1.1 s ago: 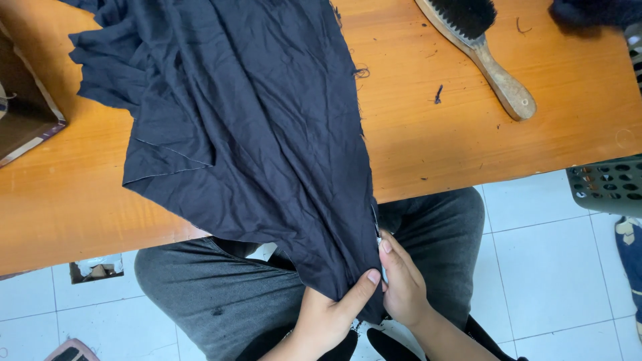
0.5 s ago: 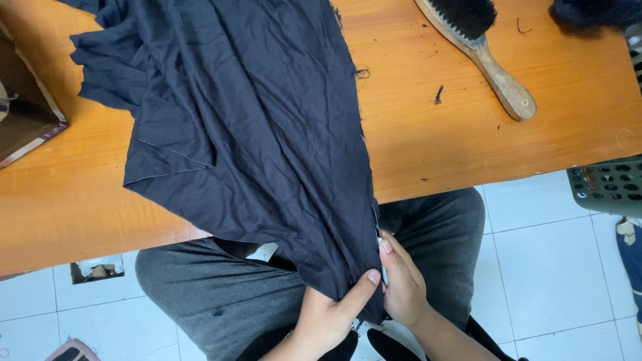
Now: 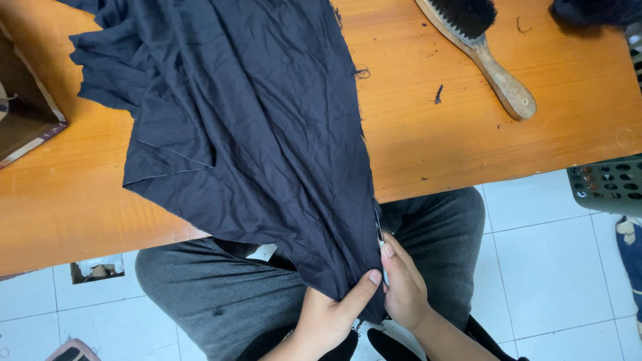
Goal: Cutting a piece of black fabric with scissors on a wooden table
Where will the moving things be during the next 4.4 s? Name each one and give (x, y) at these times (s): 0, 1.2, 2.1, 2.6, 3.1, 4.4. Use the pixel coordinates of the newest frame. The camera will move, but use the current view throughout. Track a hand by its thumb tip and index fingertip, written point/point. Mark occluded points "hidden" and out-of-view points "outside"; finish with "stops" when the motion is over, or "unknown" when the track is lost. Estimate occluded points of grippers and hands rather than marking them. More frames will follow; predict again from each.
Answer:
left hand: (374, 275)/(374, 243) (373, 276)/(371, 242) (371, 276)/(371, 244) (370, 278)/(368, 241) (371, 278)/(367, 241) (366, 272)/(377, 276)
right hand: (387, 250)/(371, 228) (381, 256)/(369, 228) (379, 256)/(370, 227) (383, 246)/(366, 223) (384, 241)/(362, 220) (380, 230)/(369, 256)

